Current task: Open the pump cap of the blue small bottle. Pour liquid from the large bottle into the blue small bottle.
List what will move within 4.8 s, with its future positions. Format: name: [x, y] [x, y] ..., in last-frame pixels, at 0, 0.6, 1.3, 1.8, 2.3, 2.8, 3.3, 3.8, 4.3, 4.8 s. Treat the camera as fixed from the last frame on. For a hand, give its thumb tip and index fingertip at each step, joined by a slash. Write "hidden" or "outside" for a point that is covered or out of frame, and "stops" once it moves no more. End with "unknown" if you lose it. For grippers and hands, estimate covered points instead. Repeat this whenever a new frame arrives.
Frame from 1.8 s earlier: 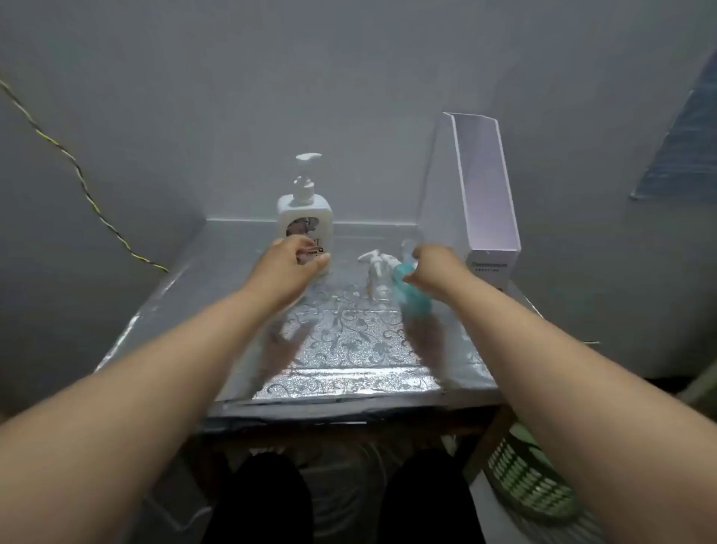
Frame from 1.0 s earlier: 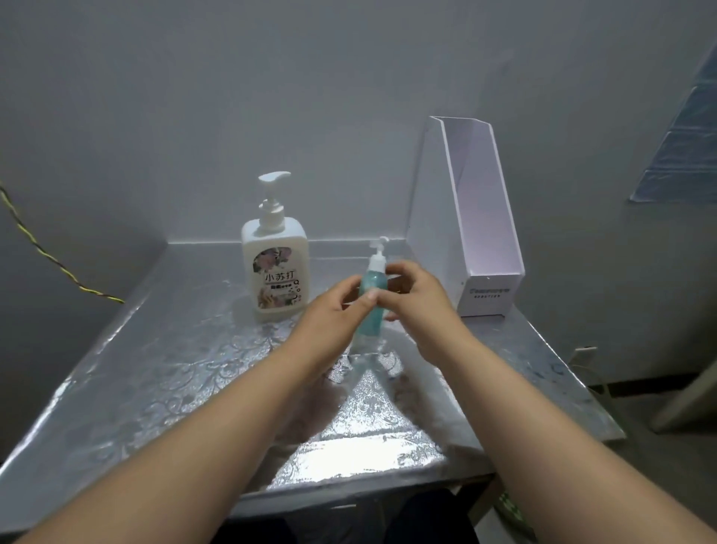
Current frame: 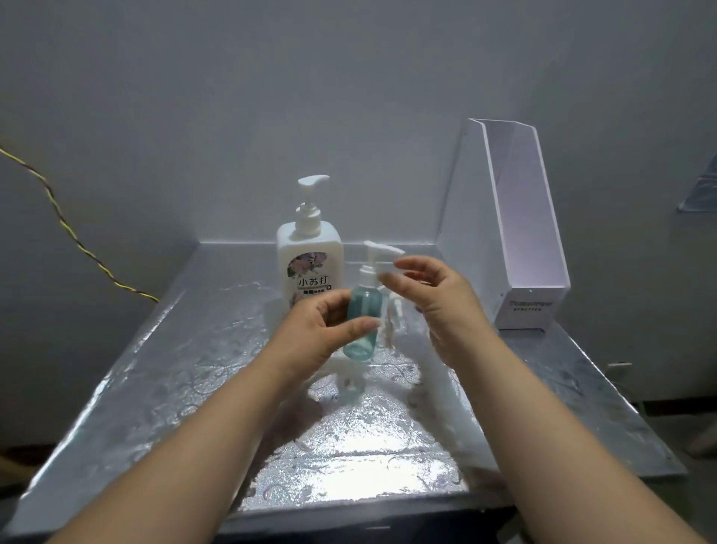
small blue bottle: [363, 322] [349, 322] [343, 330] [342, 322] [332, 324] [332, 312] [304, 280] [243, 200] [256, 223] [263, 228]
small white pump cap with tube: [373, 262] [361, 266] [360, 278] [383, 249] [375, 233] [420, 294] [417, 306] [413, 318] stops
left hand: [376, 332]/[377, 307] [372, 335]/[357, 299] [370, 336]/[354, 305] [367, 338]/[349, 304] [350, 337]/[338, 300] [356, 324]/[337, 287] [316, 282]/[302, 263] [256, 200]/[242, 182] [272, 239]/[249, 211] [278, 241]/[256, 210]
right hand: [382, 278]/[390, 261] [341, 289]/[365, 246] [350, 297]/[369, 252] [367, 261]/[389, 247] [359, 250]/[380, 234] [413, 296]/[427, 308] [410, 284]/[422, 282] [318, 189]/[336, 208] [305, 175]/[314, 186] [320, 160]/[284, 150]

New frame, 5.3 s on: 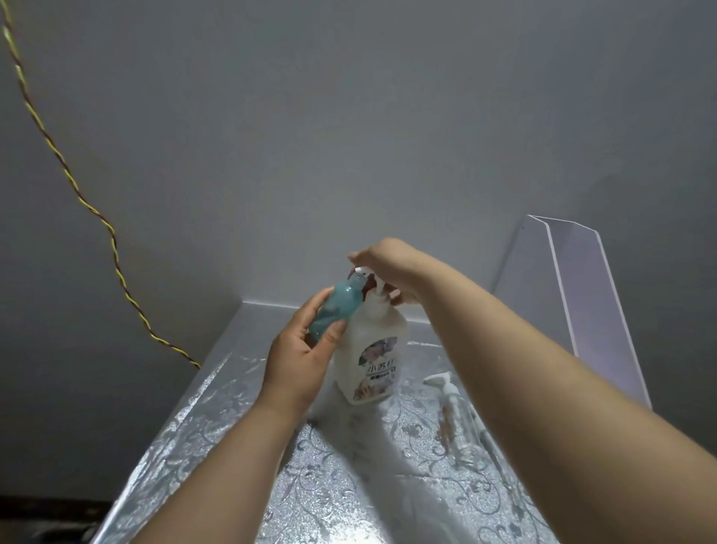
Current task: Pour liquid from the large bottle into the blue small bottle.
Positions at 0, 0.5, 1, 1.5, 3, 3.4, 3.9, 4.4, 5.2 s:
large white pump bottle: [371, 353] [378, 366] stops
left hand: [349, 318]/[336, 287] [346, 328]/[340, 294] [340, 319]/[323, 294] [331, 307]/[305, 266] [326, 303]/[308, 267] stops
right hand: [355, 258]/[358, 279] [370, 272]/[364, 303] [383, 292]/[366, 308] [357, 267]/[363, 289] [373, 252]/[377, 264] [381, 279]/[375, 283] [380, 296]/[375, 287] [379, 276]/[376, 281] [380, 288]/[374, 284]

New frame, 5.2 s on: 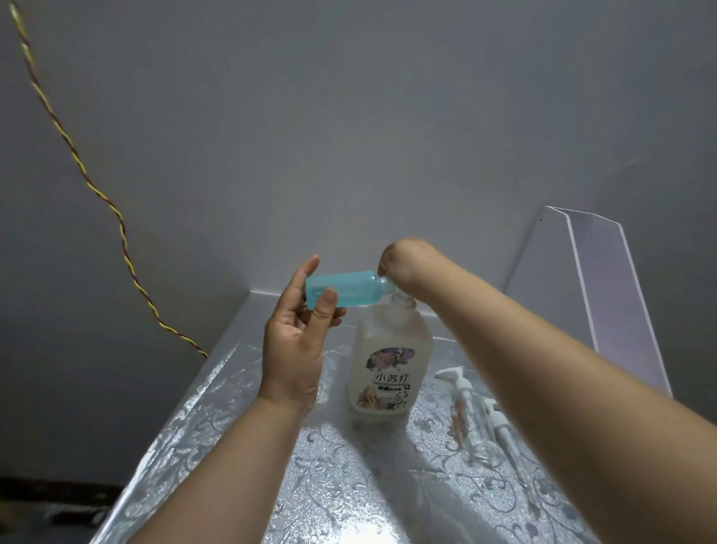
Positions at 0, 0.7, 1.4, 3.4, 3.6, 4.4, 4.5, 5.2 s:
right hand: [392, 279]/[386, 275] [385, 269]/[376, 270] [380, 259]/[382, 264] unknown

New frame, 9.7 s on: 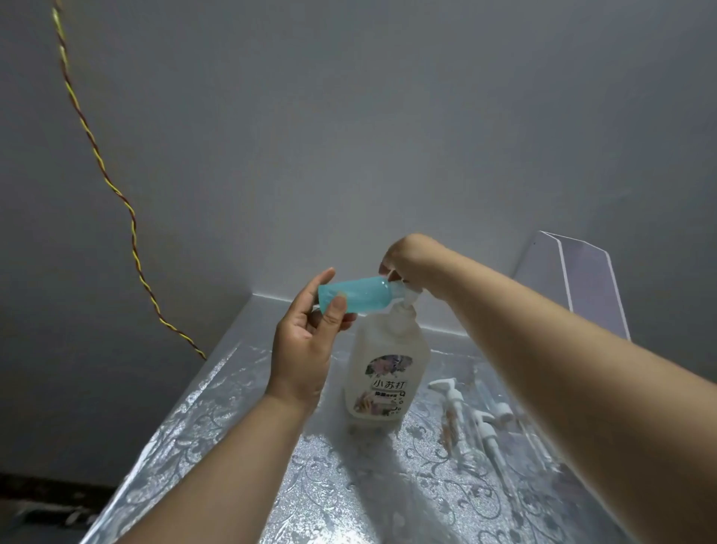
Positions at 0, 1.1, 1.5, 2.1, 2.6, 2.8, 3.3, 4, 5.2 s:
small blue bottle: [356, 295] [353, 296] [354, 300] [357, 307] stops
left hand: [342, 302]/[335, 271] [340, 301]/[331, 272] [338, 305]/[335, 279] [343, 306]/[347, 305] [331, 304]/[343, 319] [335, 303]/[348, 321] [334, 305]/[343, 323] [336, 304]/[346, 321] [335, 300]/[339, 323]
right hand: [389, 273]/[385, 271] [402, 277]/[397, 275] [407, 306]/[395, 289] [407, 302]/[397, 293] [416, 302]/[399, 295] [399, 297]/[397, 288] [403, 305]/[402, 295] [406, 285]/[405, 288] [399, 274]/[396, 285]

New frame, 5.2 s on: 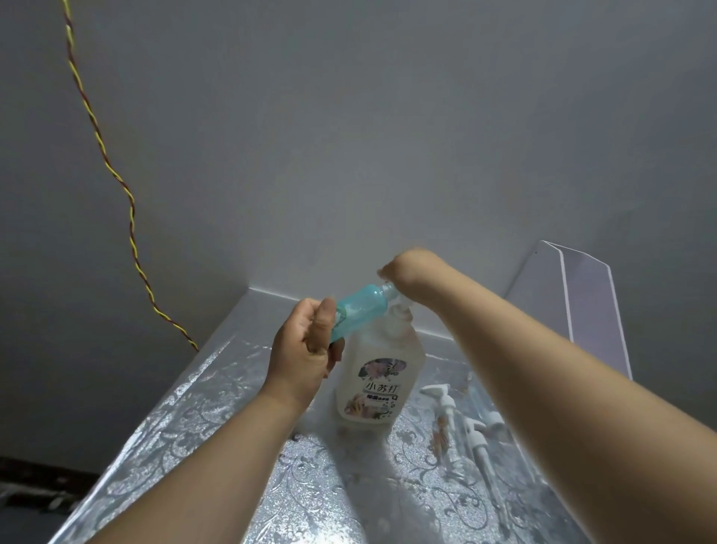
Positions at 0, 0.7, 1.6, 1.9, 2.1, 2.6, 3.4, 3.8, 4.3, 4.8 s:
right hand: [398, 276]/[394, 287] [402, 296]/[398, 299] [409, 301]/[405, 300] [397, 285]/[395, 299] [407, 304]/[400, 306] [395, 290]/[387, 295] [402, 301]/[397, 313] [392, 291]/[390, 297] [394, 265]/[402, 279] [402, 294]/[398, 289]

